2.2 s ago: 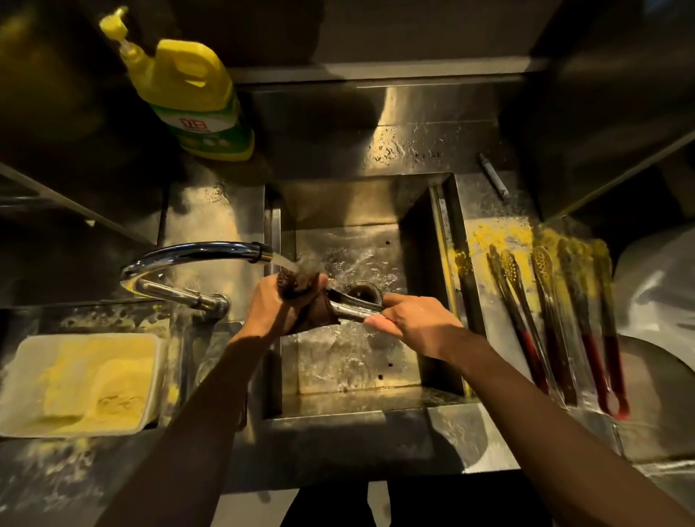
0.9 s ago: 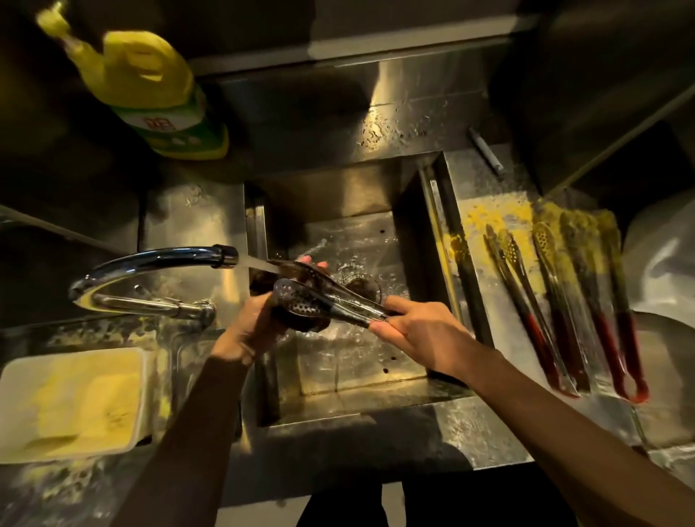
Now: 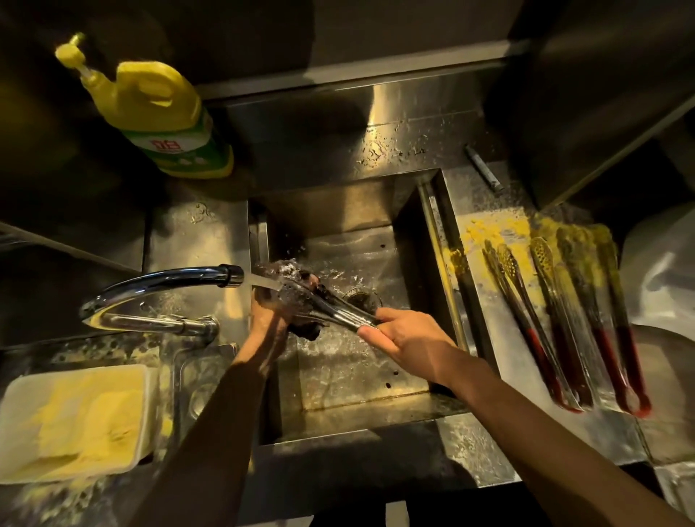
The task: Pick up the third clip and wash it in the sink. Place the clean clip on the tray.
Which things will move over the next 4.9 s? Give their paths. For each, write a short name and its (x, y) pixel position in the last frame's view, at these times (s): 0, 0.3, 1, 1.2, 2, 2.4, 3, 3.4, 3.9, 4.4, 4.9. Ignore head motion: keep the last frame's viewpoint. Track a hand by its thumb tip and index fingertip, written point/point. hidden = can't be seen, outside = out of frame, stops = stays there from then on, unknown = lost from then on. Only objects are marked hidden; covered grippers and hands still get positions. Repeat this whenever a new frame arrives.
dark brown cloth: (295, 301) (297, 311) (299, 299) (326, 306) (493, 268) outside hidden hidden hidden hidden outside
perforated steel tongs: (353, 317) (368, 312) (408, 289) (427, 288) (631, 305) outside hidden hidden hidden hidden hidden
left hand: (293, 291)/(291, 285) (303, 288)/(303, 285) (298, 273)/(305, 272) (320, 281)/(318, 281) (514, 260)/(513, 254) outside unknown
right hand: (361, 327)/(378, 351) (381, 316)/(402, 344) (416, 303)/(425, 326) (432, 309)/(435, 320) (673, 341)/(628, 350) outside unknown

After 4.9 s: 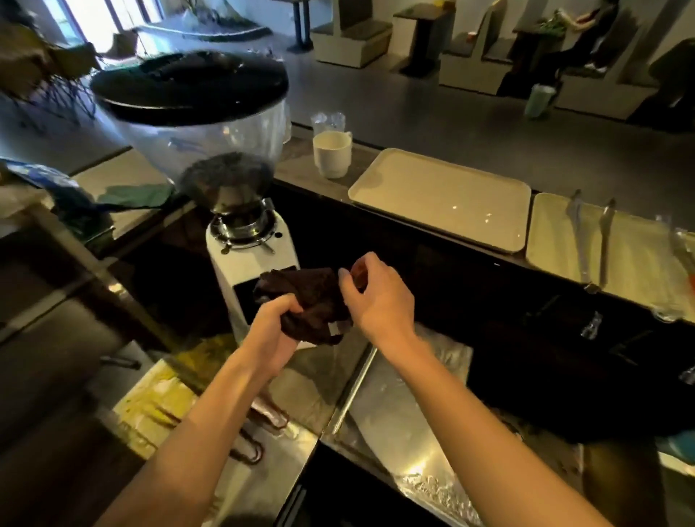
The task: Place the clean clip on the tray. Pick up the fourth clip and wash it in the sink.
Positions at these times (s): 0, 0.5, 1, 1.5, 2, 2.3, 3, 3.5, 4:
dark brown cloth: (306, 303) (166, 453) (141, 481) (123, 480) outside outside outside outside outside
perforated steel tongs: (220, 419) (220, 419) (220, 419) (203, 412) (104, 516) outside outside outside outside
left hand: (301, 310)/(322, 297) (154, 461)/(191, 427) (125, 486)/(152, 469) (98, 501)/(118, 466) outside outside outside outside outside
right hand: (341, 267)/(353, 274) (213, 403)/(221, 400) (199, 446)/(211, 420) (185, 423)/(196, 419) (75, 523)/outside outside outside outside outside

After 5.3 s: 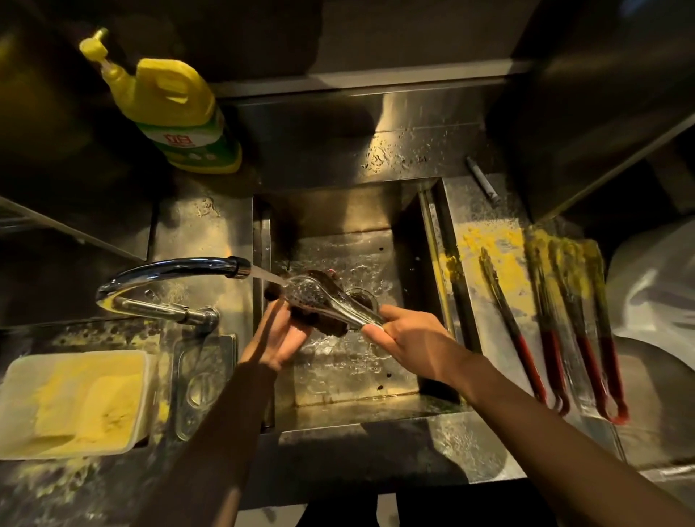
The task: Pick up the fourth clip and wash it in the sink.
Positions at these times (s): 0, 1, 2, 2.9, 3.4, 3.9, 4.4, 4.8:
dark brown cloth: (313, 312) (304, 298) (318, 301) (318, 298) (315, 303) (379, 314) (481, 337) outside
perforated steel tongs: (364, 316) (376, 315) (371, 316) (371, 311) (414, 292) (447, 294) (585, 313) outside
left hand: (303, 288)/(317, 282) (277, 279)/(308, 264) (319, 285)/(317, 285) (310, 285)/(317, 280) (301, 277)/(319, 277) (372, 302)/(374, 295) (481, 322)/(502, 318) outside
right hand: (365, 327)/(387, 356) (381, 323)/(395, 353) (373, 320)/(388, 348) (377, 317)/(391, 351) (413, 307)/(418, 338) (449, 314)/(461, 332) (620, 343)/(577, 348) outside

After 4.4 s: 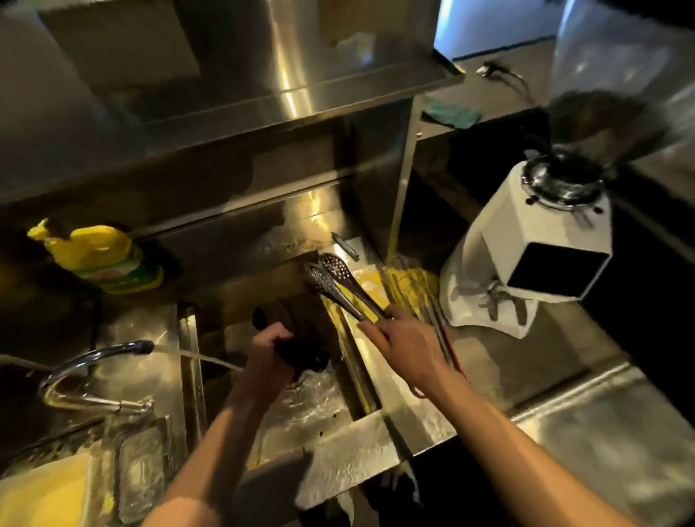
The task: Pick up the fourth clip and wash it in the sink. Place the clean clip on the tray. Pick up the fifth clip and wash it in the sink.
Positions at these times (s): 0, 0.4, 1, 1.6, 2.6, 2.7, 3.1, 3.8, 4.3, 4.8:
dark brown cloth: (295, 342) (409, 329) outside outside outside (666, 306) (411, 347) (390, 320) (343, 315) (223, 357)
perforated steel tongs: (369, 313) (485, 345) outside outside outside outside outside hidden hidden hidden
red-handled metal tongs: (430, 321) (430, 321) (430, 321) (430, 321) (430, 321) (430, 321) (430, 321) (432, 325) (392, 313) (280, 349)
left hand: (294, 334)/(304, 327) (401, 329)/(422, 323) outside outside outside (649, 294)/(690, 276) (407, 347)/(428, 343) (386, 324)/(392, 310) (330, 315)/(340, 308) (197, 351)/(216, 336)
right hand: (359, 322)/(372, 336) (478, 364)/(472, 376) outside outside outside outside (480, 309)/(487, 330) (427, 327)/(428, 314) (386, 317)/(388, 317) (276, 351)/(278, 361)

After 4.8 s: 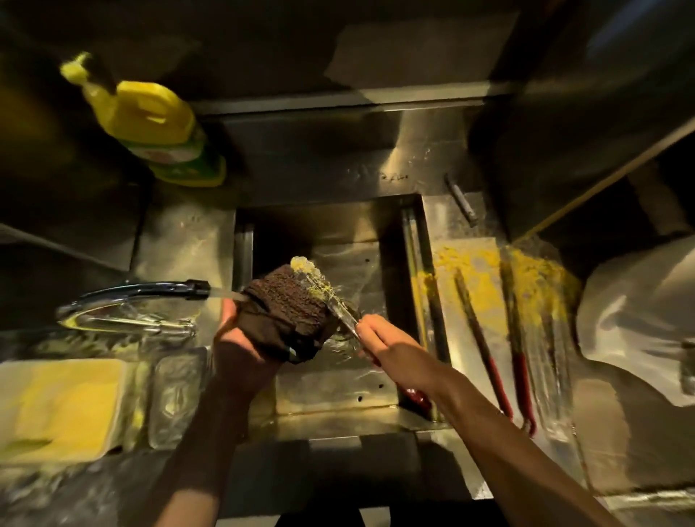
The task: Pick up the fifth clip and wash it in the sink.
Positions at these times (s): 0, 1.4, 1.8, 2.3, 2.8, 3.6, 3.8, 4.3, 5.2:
dark brown cloth: (285, 313) (270, 309) (284, 319) (287, 320) (303, 307) (291, 301) (282, 308) (294, 305) (268, 315)
red-handled metal tongs: (361, 329) (342, 331) (348, 331) (345, 325) (335, 328) (330, 320) (343, 323) (353, 320) (339, 323)
left hand: (255, 296)/(281, 284) (272, 288)/(267, 285) (291, 314)/(294, 308) (265, 305)/(281, 300) (301, 313)/(305, 307) (293, 299)/(295, 288) (287, 304)/(294, 298) (280, 313)/(287, 308) (285, 303)/(279, 296)
right hand: (357, 332)/(356, 346) (333, 337)/(346, 351) (340, 338)/(354, 354) (344, 328)/(354, 353) (330, 336)/(339, 362) (331, 321)/(351, 343) (346, 318)/(368, 339) (356, 326)/(365, 342) (327, 332)/(350, 346)

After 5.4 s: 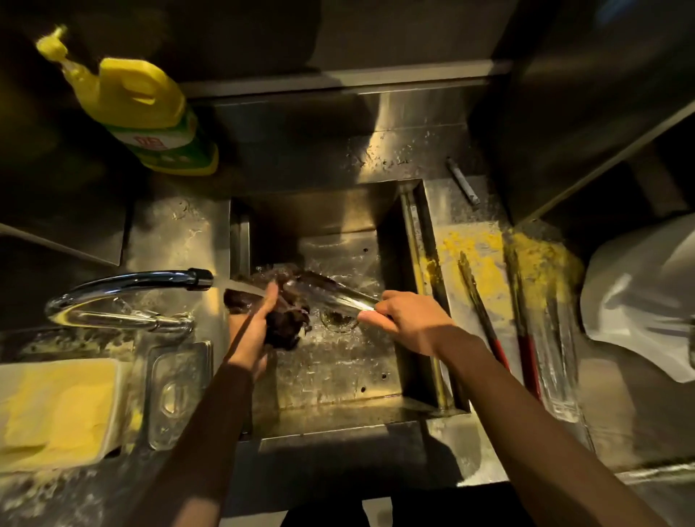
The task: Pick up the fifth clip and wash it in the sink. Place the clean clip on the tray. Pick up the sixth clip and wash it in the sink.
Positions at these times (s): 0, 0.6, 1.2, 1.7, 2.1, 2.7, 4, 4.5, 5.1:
dark brown cloth: (276, 308) (359, 301) outside hidden hidden outside (604, 298) (457, 311) (441, 317)
red-handled metal tongs: (367, 304) (478, 278) hidden hidden hidden hidden hidden hidden hidden
red-handled metal tongs: (505, 331) (505, 331) (505, 331) (505, 331) (505, 331) (505, 331) (505, 331) (504, 329) (488, 315)
left hand: (280, 286)/(286, 292) (371, 284)/(364, 263) outside unknown
right hand: (361, 312)/(381, 327) (448, 295)/(447, 296) outside unknown

